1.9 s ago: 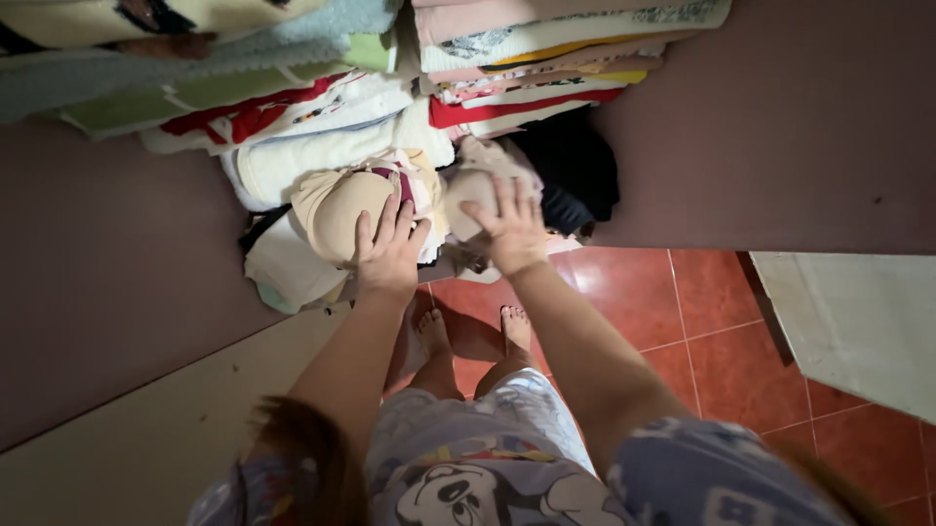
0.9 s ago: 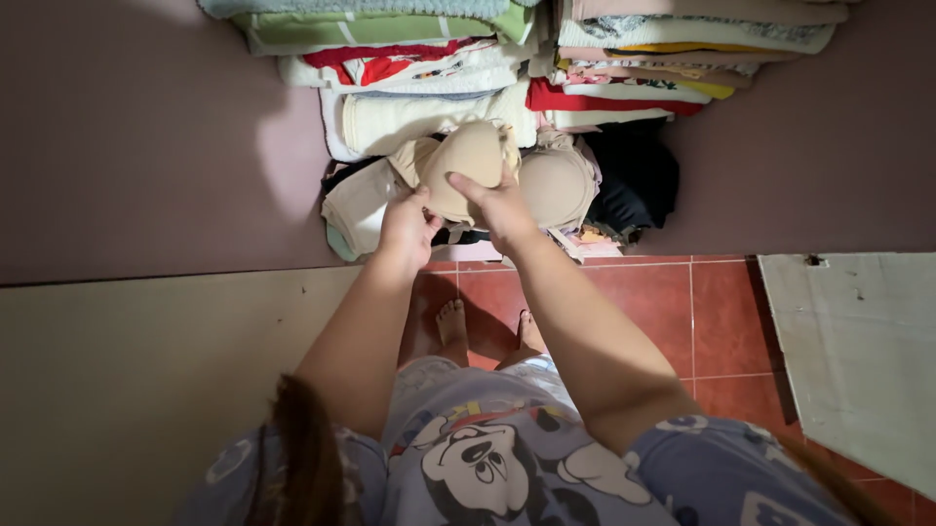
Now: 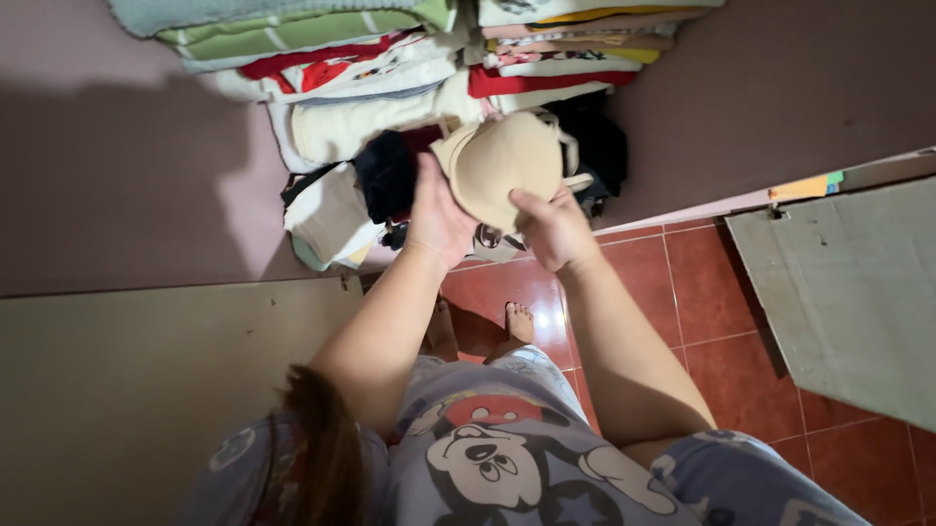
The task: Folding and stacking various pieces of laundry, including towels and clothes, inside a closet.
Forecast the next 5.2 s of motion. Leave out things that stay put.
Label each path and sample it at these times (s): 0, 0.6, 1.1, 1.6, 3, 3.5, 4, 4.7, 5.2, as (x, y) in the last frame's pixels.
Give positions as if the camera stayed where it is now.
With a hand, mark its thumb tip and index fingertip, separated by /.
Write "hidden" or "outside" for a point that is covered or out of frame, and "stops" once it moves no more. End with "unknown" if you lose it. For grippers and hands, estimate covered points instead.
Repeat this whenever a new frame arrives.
beige padded bra: (507, 168) (567, 156) (555, 153) (568, 163) stops
navy folded underwear: (386, 174) (386, 174) (386, 174) (313, 182) (262, 228) (224, 270) (267, 281) (187, 269) (182, 278)
magenta folded underwear: (421, 143) (421, 143) (421, 143) (421, 143) (421, 143) (383, 192) (329, 183) (289, 221) (282, 232)
pale pink folded underwear: hidden (421, 166) (421, 166) (421, 166) (421, 166) (421, 166) (421, 166) (421, 166) (399, 179)
left hand: (444, 162)/(474, 145) (472, 169)/(469, 169) (456, 216)/(454, 208) (345, 225)/(325, 211) (312, 225)/(325, 210) (283, 256)/(277, 234) (317, 233)/(329, 214) (294, 233)/(296, 214) (286, 245)/(280, 226)
right hand: (520, 191)/(523, 164) (570, 169)/(574, 149) (557, 170)/(566, 147) (469, 165)/(470, 143) (379, 202)/(383, 188) (388, 207)/(408, 192) (363, 187)/(356, 166) (438, 181)/(452, 176) (420, 182)/(431, 181)

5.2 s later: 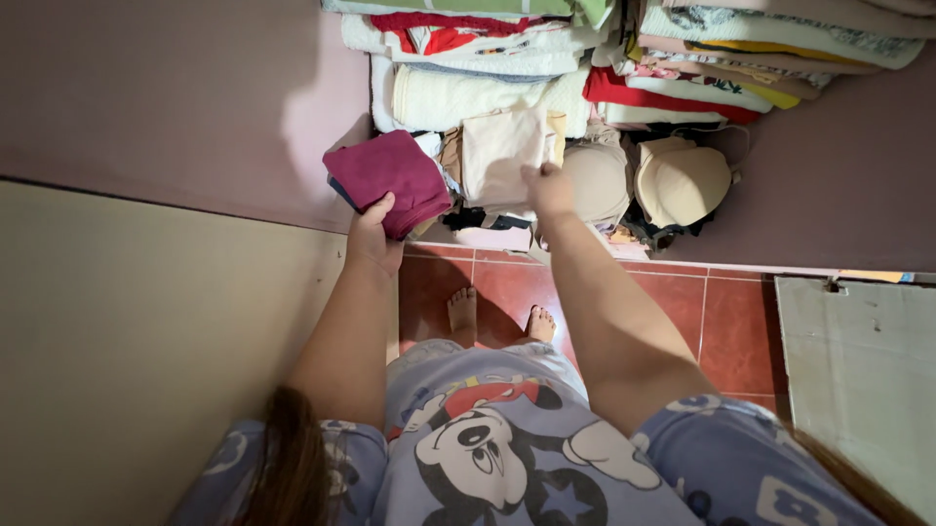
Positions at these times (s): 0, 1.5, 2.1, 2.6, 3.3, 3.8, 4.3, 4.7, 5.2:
magenta folded underwear: (389, 180) hidden hidden (414, 155) hidden hidden hidden hidden hidden
pale pink folded underwear: (503, 156) (439, 163) (444, 171) (482, 164) (573, 188) (778, 149) (855, 127) (865, 108) (839, 124)
left hand: (390, 193)/(385, 173) (423, 145)/(449, 131) (433, 139)/(448, 118) (414, 159)/(454, 146) (489, 182)/(494, 179) (619, 197)/(591, 140) (704, 196)/(698, 132) (688, 205)/(701, 149) (571, 176)/(586, 144)
right hand: (524, 164)/(533, 166) (490, 149)/(498, 160) (480, 155)/(474, 156) (504, 152)/(492, 133) (570, 166)/(566, 161) (706, 177)/(734, 151) (759, 193)/(763, 174) (725, 183)/(753, 154) (681, 169)/(719, 142)

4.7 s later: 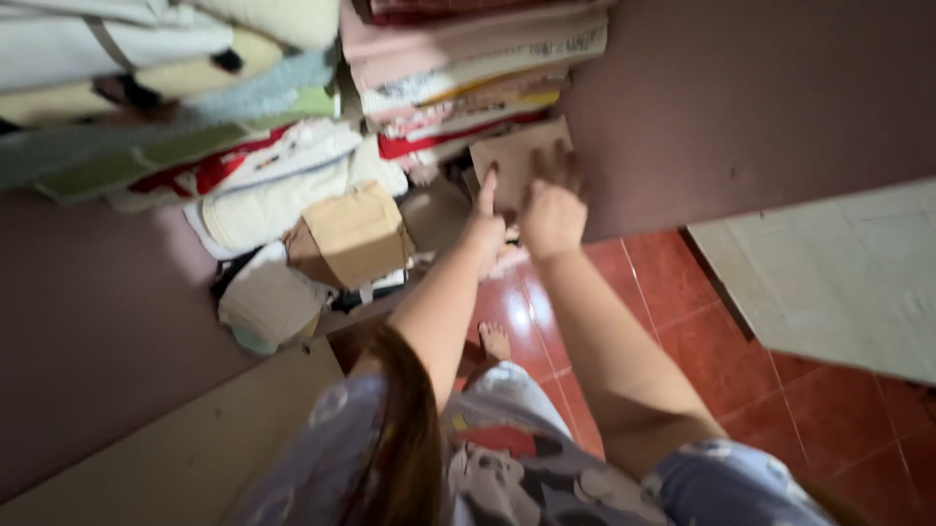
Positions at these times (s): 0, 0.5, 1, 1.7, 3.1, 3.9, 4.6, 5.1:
pale pink folded underwear: (522, 161) (491, 200) (425, 239) (425, 239) (425, 239) (425, 239) hidden hidden
yellow-beige folded underwear: (355, 234) (355, 234) (337, 235) (357, 235) (494, 164) (506, 156) hidden hidden
yellow-beige folded underwear: hidden hidden hidden hidden (336, 226) (340, 217) (508, 178) (515, 172)
left hand: (510, 221)/(498, 165) (396, 238)/(390, 207) (337, 265)/(327, 263) (337, 257)/(343, 243) (417, 216)/(409, 197) (356, 231)/(343, 238) (481, 208)/(455, 164) (499, 207)/(493, 173)
right hand: (530, 189)/(541, 153) (483, 196)/(505, 157) (376, 257)/(386, 239) (394, 221)/(405, 213) (489, 204)/(475, 179) (393, 255)/(392, 240) (538, 204)/(538, 178) (557, 205)/(547, 182)

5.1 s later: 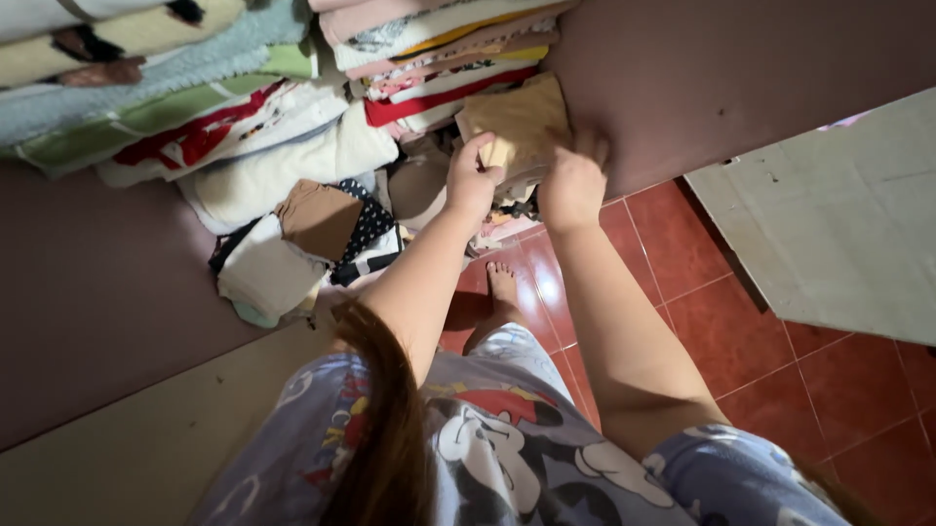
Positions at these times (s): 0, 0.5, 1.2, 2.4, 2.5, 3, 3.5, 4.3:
brown folded underwear: (319, 219) (319, 219) (305, 199) (400, 189) (432, 185) (528, 101) (522, 98) (526, 106)
left hand: (501, 173)/(493, 137) (332, 245)/(308, 240) (321, 207)/(316, 207) (373, 170)/(379, 142) (402, 166)/(401, 134) (512, 149)/(510, 136) (515, 141)/(499, 132) (492, 166)/(505, 113)
right hand: (562, 167)/(551, 142) (452, 186)/(435, 169) (400, 229)/(385, 220) (465, 161)/(456, 162) (486, 165)/(486, 170) (570, 65)/(567, 33) (565, 128)/(567, 114) (544, 148)/(546, 91)

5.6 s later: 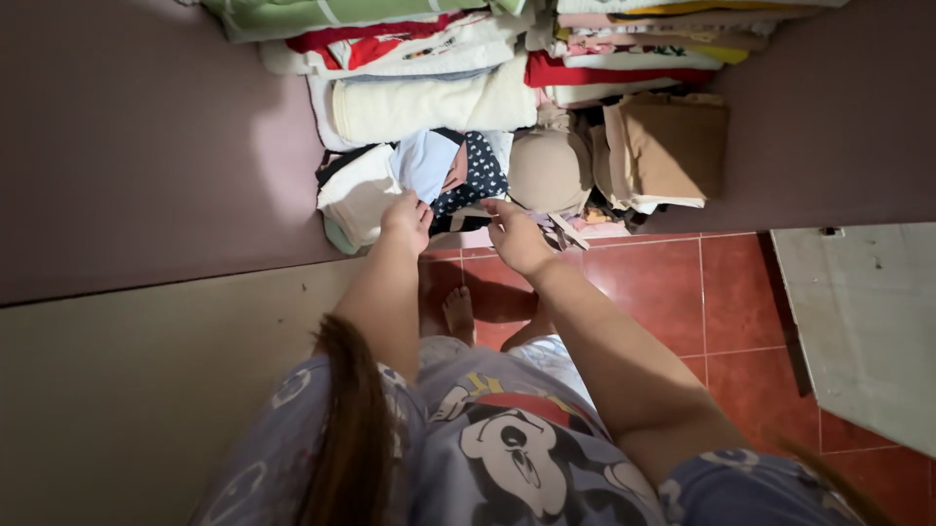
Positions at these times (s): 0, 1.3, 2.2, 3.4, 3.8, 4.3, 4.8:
light blue folded underwear: (424, 164) (497, 166) (560, 205) (595, 232) (708, 191) (730, 145) (674, 168)
cream folded underwear: hidden (545, 115) hidden (621, 177) (589, 225) (560, 182) (561, 182)
black folded underwear: hidden (528, 221) hidden (570, 171) (568, 168) (561, 235) (563, 234)
left hand: (415, 188)/(410, 185) (457, 176)/(458, 134) (525, 208)/(557, 186) (572, 221)/(594, 204) (574, 192)/(594, 186) (525, 183)/(539, 165) (526, 181)/(540, 165)
right hand: (493, 223)/(482, 201) (546, 181)/(556, 152) (575, 207)/(619, 158) (624, 229)/(651, 199) (740, 171)/(741, 160) (746, 164)/(733, 158) (693, 193)/(709, 189)

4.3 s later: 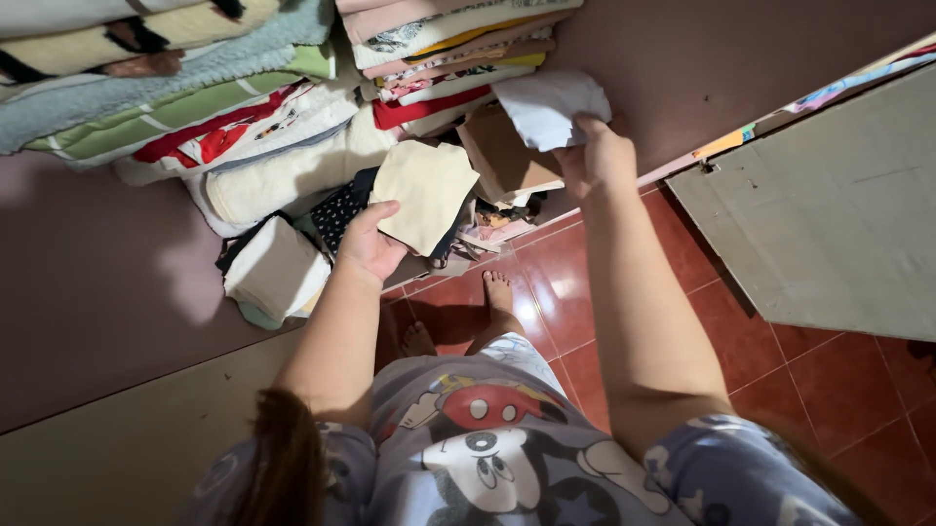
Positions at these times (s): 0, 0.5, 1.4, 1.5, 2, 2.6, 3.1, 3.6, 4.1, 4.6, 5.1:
light blue folded underwear: (551, 108) (526, 141) (517, 139) (517, 139) (517, 139) hidden hidden hidden hidden hidden hidden
cream folded underwear: (423, 191) (424, 192) (453, 214) (469, 190) (560, 153) (532, 139) (528, 146) (528, 146) (528, 146) (528, 146) hidden
black folded underwear: (448, 238) (449, 236) (430, 177) (424, 213) (424, 207) (423, 216) (444, 192) (460, 186) (453, 173) (458, 181) (544, 143)
left hand: (393, 204)/(404, 182) (393, 202)/(404, 181) (401, 186)/(433, 178) (403, 188)/(429, 178) (392, 195)/(415, 186) (391, 200)/(413, 193) (412, 187)/(432, 169) (427, 186)/(424, 141) (416, 161)/(436, 138) (417, 169)/(427, 144) (414, 216)/(396, 180)
right hand: (577, 118)/(566, 117) (555, 156)/(568, 147) (485, 209)/(488, 188) (497, 185)/(500, 169) (571, 127)/(566, 120) (548, 154)/(575, 117) (472, 190)/(492, 145) (481, 178)/(472, 171) (451, 220)/(462, 156) (473, 192)/(469, 167) (575, 99)/(555, 101)

